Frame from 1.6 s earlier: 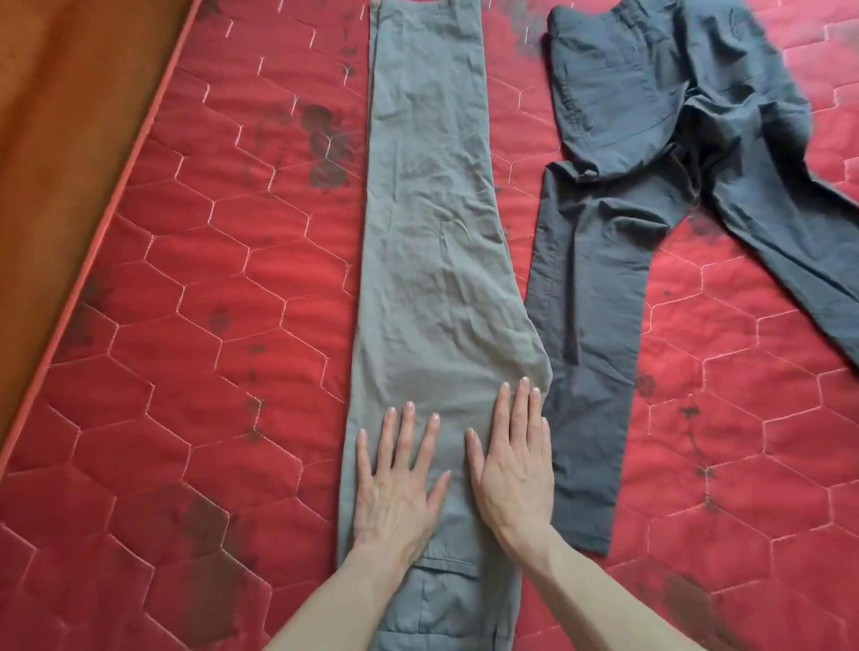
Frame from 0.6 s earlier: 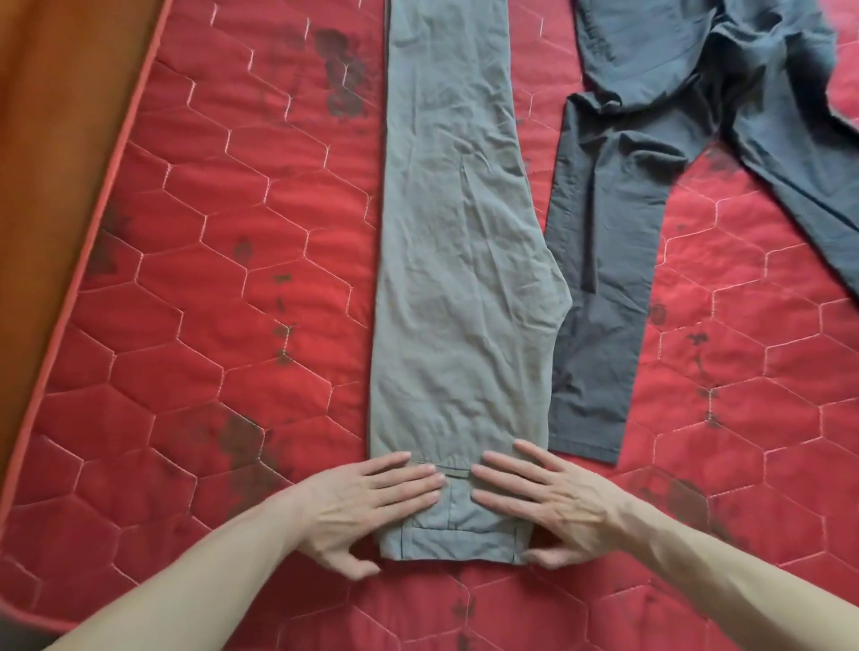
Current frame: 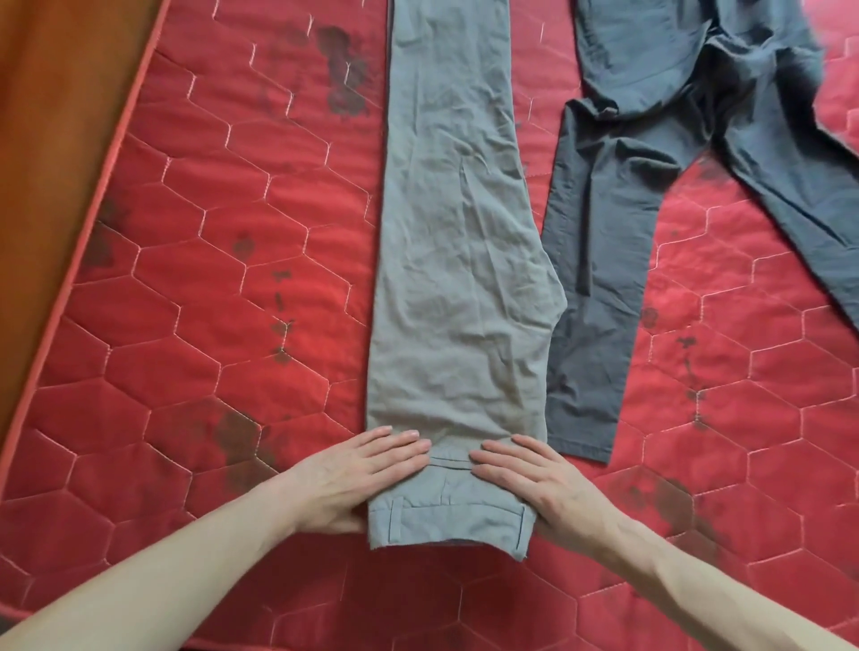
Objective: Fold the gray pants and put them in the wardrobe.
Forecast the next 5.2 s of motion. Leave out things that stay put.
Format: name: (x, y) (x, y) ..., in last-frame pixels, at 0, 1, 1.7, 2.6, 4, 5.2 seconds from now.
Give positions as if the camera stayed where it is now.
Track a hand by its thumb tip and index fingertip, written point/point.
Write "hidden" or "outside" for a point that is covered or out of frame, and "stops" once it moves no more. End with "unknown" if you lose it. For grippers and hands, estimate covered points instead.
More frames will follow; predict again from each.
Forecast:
light gray pants: (460, 262) (458, 227) (455, 220) (457, 225) (461, 209) (447, 221)
left hand: (386, 519)/(425, 450) (423, 295)/(412, 275) (435, 289)/(424, 289) (449, 398)/(456, 314) (423, 375)/(446, 360) (394, 267)/(386, 270)
right hand: (498, 491)/(474, 465) (525, 309)/(530, 352) (537, 287)/(543, 316) (490, 342)/(498, 300) (530, 415)/(510, 368) (528, 247)/(535, 264)

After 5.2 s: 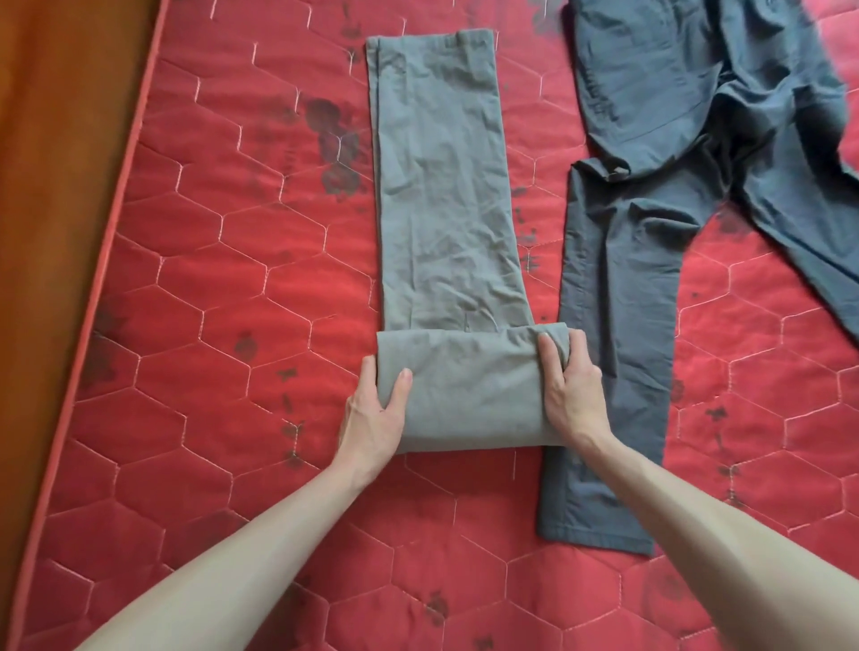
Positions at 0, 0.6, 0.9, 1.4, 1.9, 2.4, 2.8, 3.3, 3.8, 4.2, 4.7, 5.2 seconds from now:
light gray pants: (454, 282) (455, 271) (455, 272) (455, 280) (455, 274) (469, 304) (466, 284) (458, 267) (456, 263) (457, 267) (455, 266) (463, 294)
left hand: (405, 371)/(396, 369) (398, 361)/(359, 337) (409, 364)/(361, 335) (424, 466)/(442, 384) (415, 427)/(444, 386) (405, 384)/(398, 353) (415, 341)/(390, 329) (397, 289)/(378, 305) (455, 351)/(429, 287) (432, 382)/(432, 287) (413, 358)/(431, 307) (395, 297)/(383, 297)
right hand: (545, 337)/(553, 351) (532, 341)/(560, 301) (518, 387)/(542, 343) (518, 452)/(514, 395) (544, 411)/(519, 373) (565, 393)/(583, 358) (524, 335)/(544, 316) (529, 279)/(554, 287) (505, 298)/(529, 258) (487, 334)/(524, 268) (529, 368)/(524, 306) (545, 304)/(581, 248)

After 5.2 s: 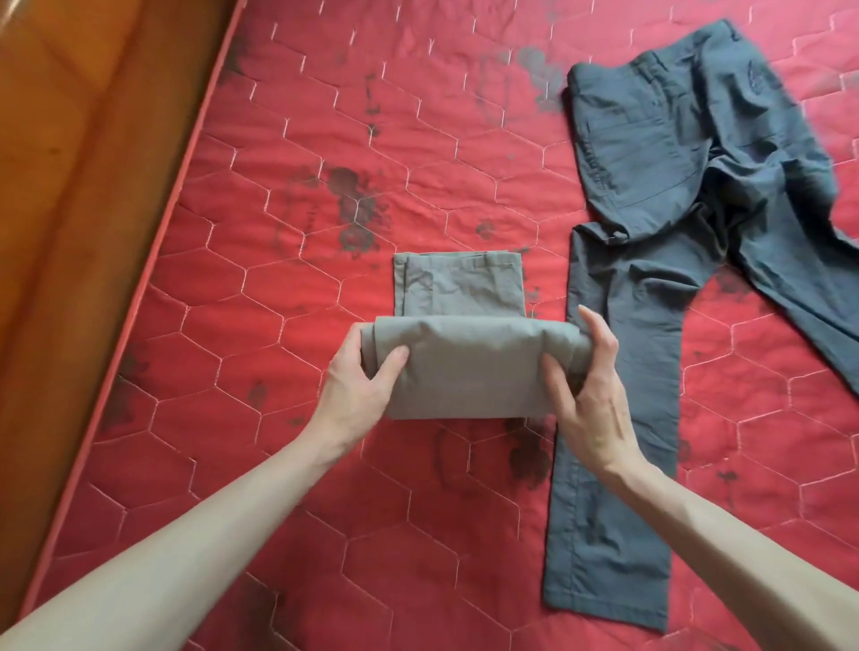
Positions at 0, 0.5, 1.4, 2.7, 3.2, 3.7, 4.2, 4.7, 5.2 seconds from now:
light gray pants: (467, 352) (468, 328) (471, 338) hidden hidden hidden hidden hidden hidden
left hand: (402, 352)/(391, 353) (420, 304)/(397, 286) (417, 306)/(393, 324) unknown
right hand: (545, 364)/(580, 312) (535, 280)/(553, 265) (500, 302)/(522, 315) unknown

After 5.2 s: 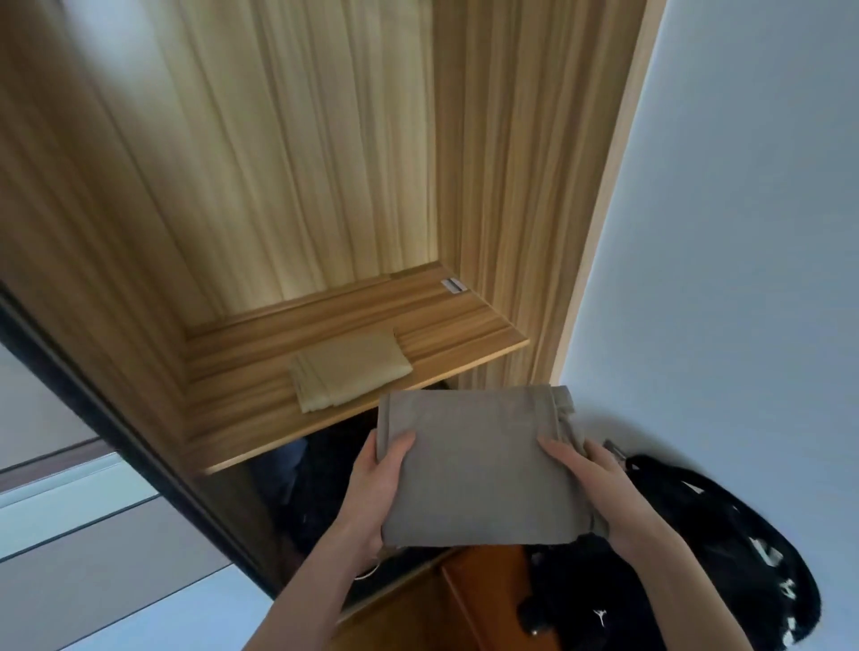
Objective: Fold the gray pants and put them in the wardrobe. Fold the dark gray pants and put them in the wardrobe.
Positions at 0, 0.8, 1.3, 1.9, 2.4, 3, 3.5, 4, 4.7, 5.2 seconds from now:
light gray pants: (481, 467) (351, 376) (324, 306) (349, 358) (342, 355) (342, 355) (342, 355) (342, 355) hidden hidden
left hand: (414, 431)/(409, 421) (293, 368)/(287, 370) (276, 303)/(266, 303) (308, 355)/(289, 360) (326, 355)/(316, 341) (332, 353)/(316, 343) (310, 335)/(302, 318) (371, 368)/(374, 340) outside unknown
right hand: (543, 440)/(540, 438) (385, 341)/(401, 346) (355, 281)/(361, 283) (376, 331)/(382, 332) (357, 345)/(358, 328) (355, 340)/(356, 324) (363, 331)/(374, 311) (430, 372)/(465, 346) outside unknown

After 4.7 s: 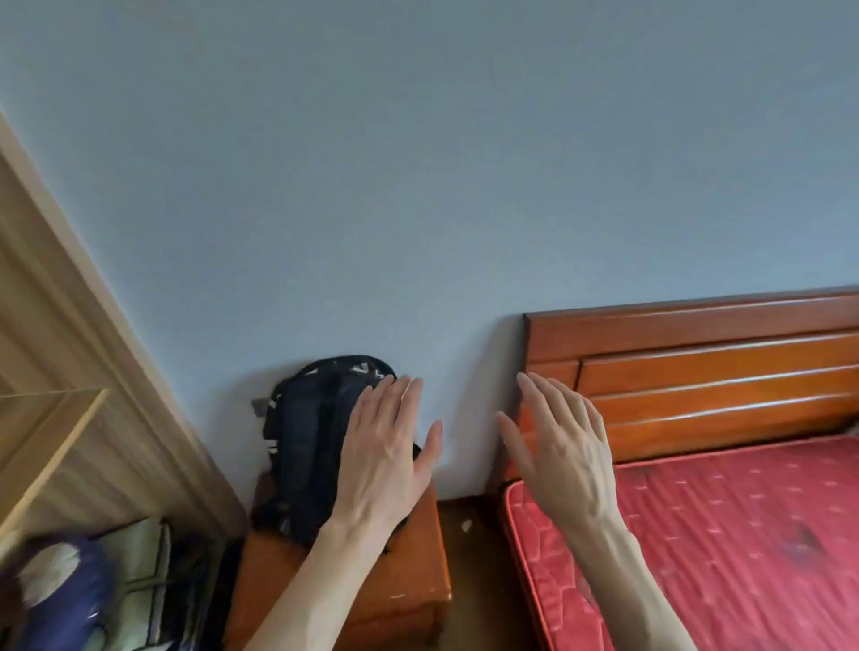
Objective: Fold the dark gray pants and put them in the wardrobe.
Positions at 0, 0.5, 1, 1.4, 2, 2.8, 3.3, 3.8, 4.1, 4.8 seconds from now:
left hand: (435, 420)/(415, 383) outside/(809, 477) outside outside outside outside outside outside outside outside
right hand: (506, 413)/(527, 382) outside outside outside outside outside outside outside outside outside

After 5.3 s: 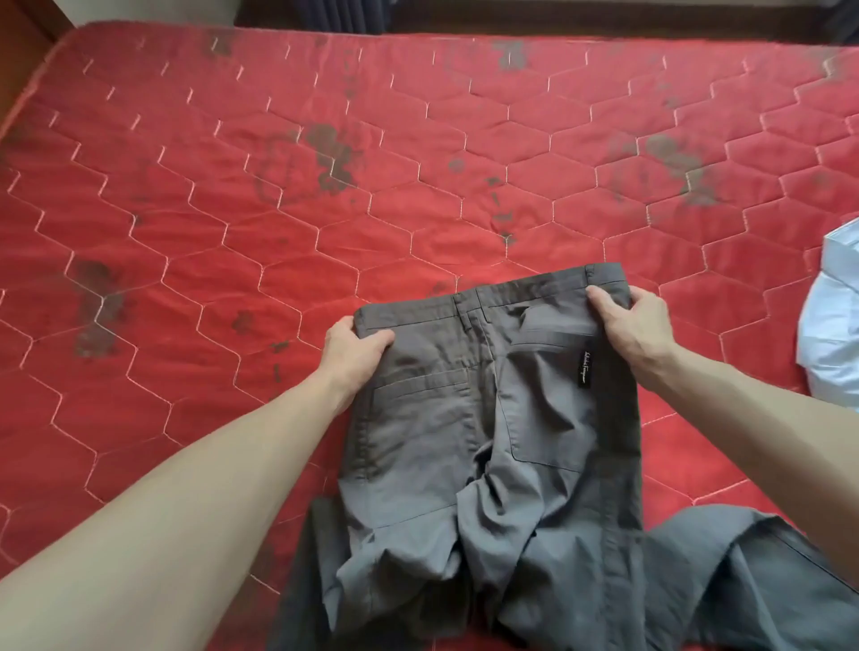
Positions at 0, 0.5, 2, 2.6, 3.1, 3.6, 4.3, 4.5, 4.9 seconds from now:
dark gray pants: (483, 490) (521, 405) hidden hidden hidden hidden hidden hidden hidden
left hand: (390, 334)/(377, 327) (420, 219)/(407, 196) unknown
right hand: (587, 288)/(592, 303) (810, 174)/(798, 183) unknown

